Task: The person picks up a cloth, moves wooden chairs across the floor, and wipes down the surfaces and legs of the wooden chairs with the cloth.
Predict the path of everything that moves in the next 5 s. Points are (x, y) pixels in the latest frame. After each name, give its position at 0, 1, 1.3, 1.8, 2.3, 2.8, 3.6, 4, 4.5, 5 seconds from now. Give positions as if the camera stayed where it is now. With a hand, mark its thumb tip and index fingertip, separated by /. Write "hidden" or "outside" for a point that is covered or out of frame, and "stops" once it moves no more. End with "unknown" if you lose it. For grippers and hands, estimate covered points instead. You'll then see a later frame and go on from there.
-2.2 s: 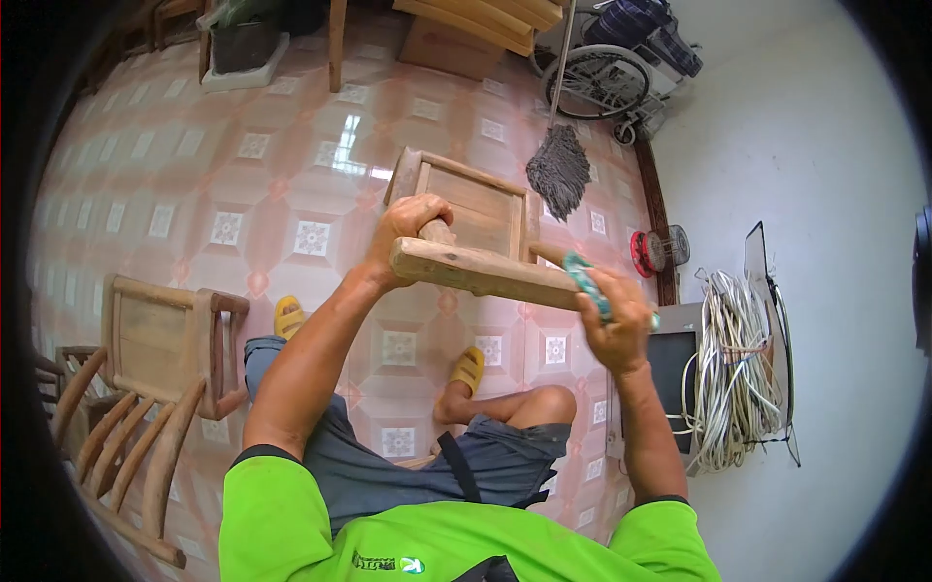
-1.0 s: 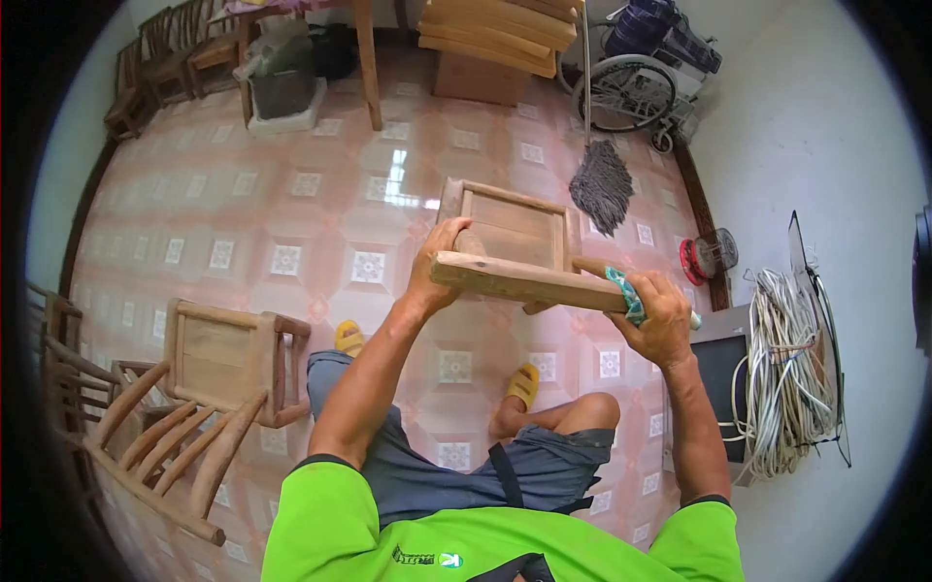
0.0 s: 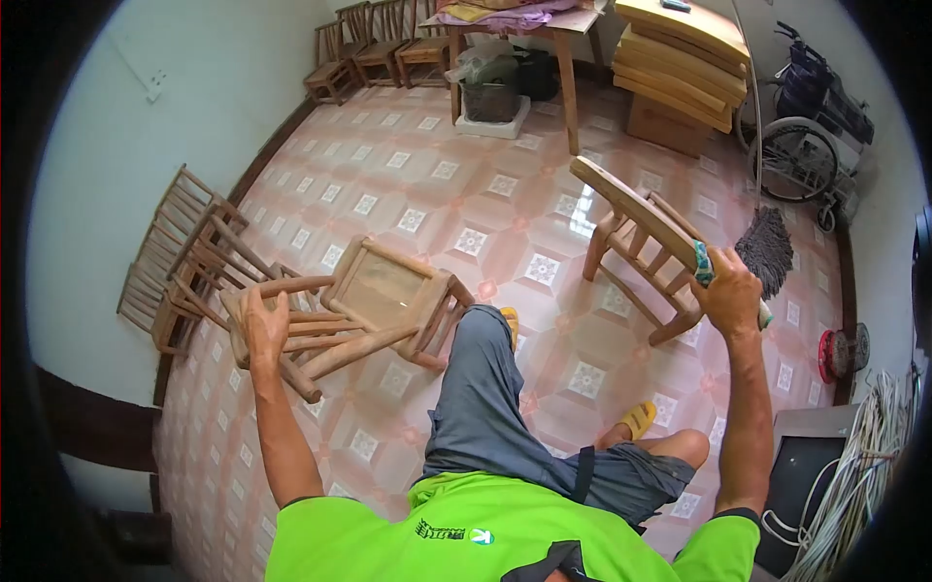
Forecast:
green patterned cloth: (703, 265) (821, 336) (821, 345) (825, 344) (689, 196) (521, 143) (410, 169) (539, 168) (389, 178) (430, 231)
small wooden chair: (648, 255) (716, 322) (715, 323) (712, 321) (695, 311) stops
small wooden chair with darker seat: (364, 313) (358, 301) (369, 277) (437, 225) (519, 232) stops
left hand: (283, 295)/(260, 281) (261, 302)/(267, 302) (287, 265)/(291, 263) (343, 187)/(337, 182) (487, 165)/(481, 157) (492, 188)/(492, 133) (411, 184)/(398, 155) (541, 193)/(527, 146) (390, 186)/(358, 173) (428, 237)/(404, 223)
right hand: (696, 279)/(709, 252) (822, 352)/(826, 333) (821, 365)/(826, 344) (823, 362)/(830, 337) (663, 218)/(687, 170) (502, 163)/(532, 123) (562, 145)/(582, 166) (589, 142)/(608, 165) (596, 146)/(608, 165) (591, 138)/(608, 157)

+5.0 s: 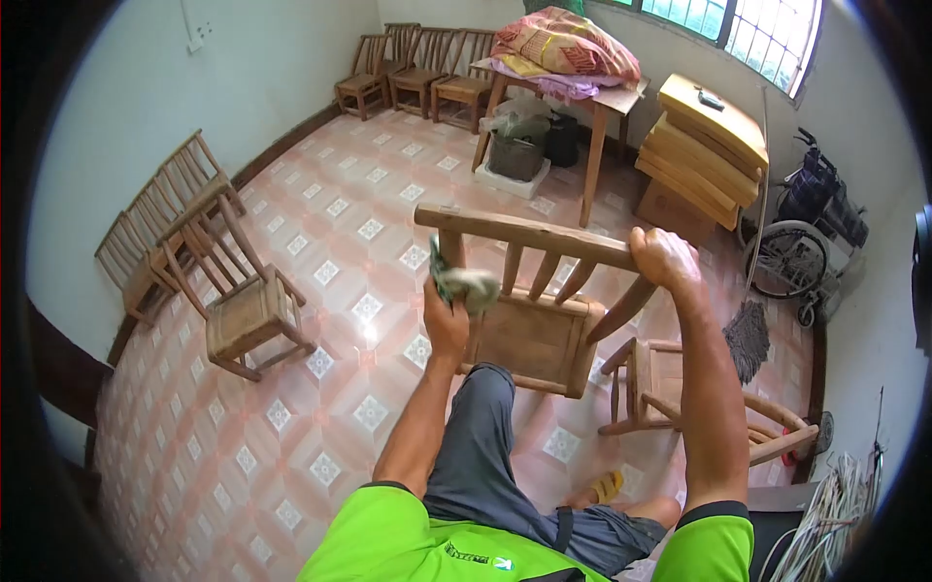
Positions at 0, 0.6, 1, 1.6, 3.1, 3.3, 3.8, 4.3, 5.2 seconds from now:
green patterned cloth: (463, 284) (467, 315) (480, 300) (443, 336) (559, 350) (543, 336) (454, 284) (494, 170) (281, 335)
small wooden chair with darker seat: (534, 303) (529, 289) (528, 290) (530, 288) (534, 282) (531, 283) (552, 289) (577, 253) (503, 257)
left hand: (460, 289)/(438, 270) (466, 321)/(451, 306) (474, 305)/(452, 281) (435, 331)/(433, 320) (555, 349)/(564, 322) (539, 341)/(555, 318) (448, 290)/(448, 263) (498, 161)/(477, 162) (281, 327)/(280, 335)
right hand: (640, 234)/(645, 251) (638, 218)/(645, 231) (640, 224)/(646, 227) (637, 214)/(645, 231) (635, 209)/(644, 226) (636, 210)/(643, 225) (634, 205)/(639, 229) (613, 208)/(634, 216) (579, 246)/(599, 241)

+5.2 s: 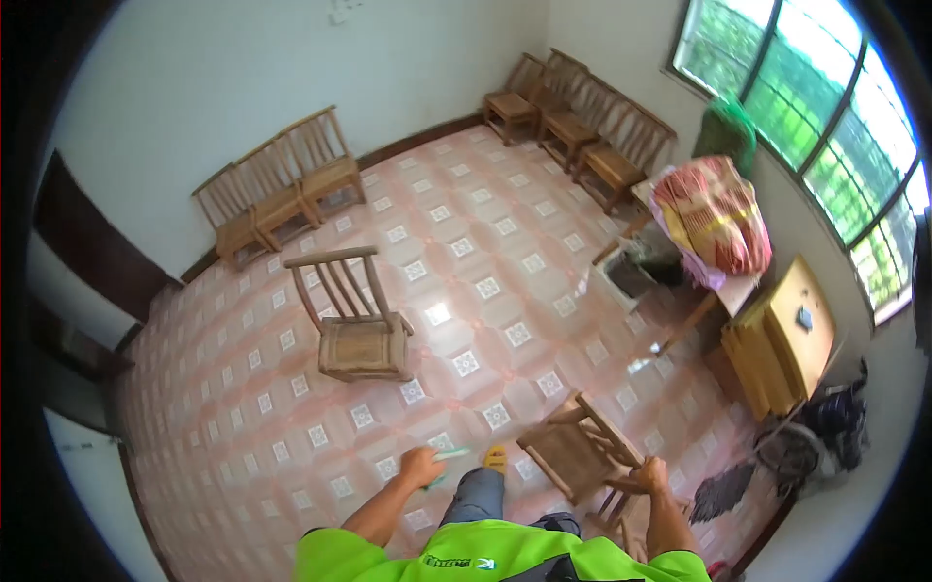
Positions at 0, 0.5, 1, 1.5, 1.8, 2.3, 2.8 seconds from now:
green patterned cloth: (441, 464) (395, 467) (400, 344) (390, 294) (387, 214) (400, 172) (411, 139)
small wooden chair with darker seat: (585, 453) (591, 405) (581, 292) (506, 179) (470, 110) (454, 92) (448, 87)
left hand: (445, 463)/(438, 460) (391, 459)/(388, 464) (399, 338)/(392, 351) (414, 277)/(412, 281) (395, 203)/(390, 218) (412, 169)/(408, 181) (410, 134)/(412, 144)
right hand: (625, 474)/(639, 468) (620, 439)/(632, 441) (603, 317)/(614, 323) (534, 181)/(543, 180) (498, 108)/(504, 107) (475, 85)/(474, 85) (467, 75)/(463, 76)

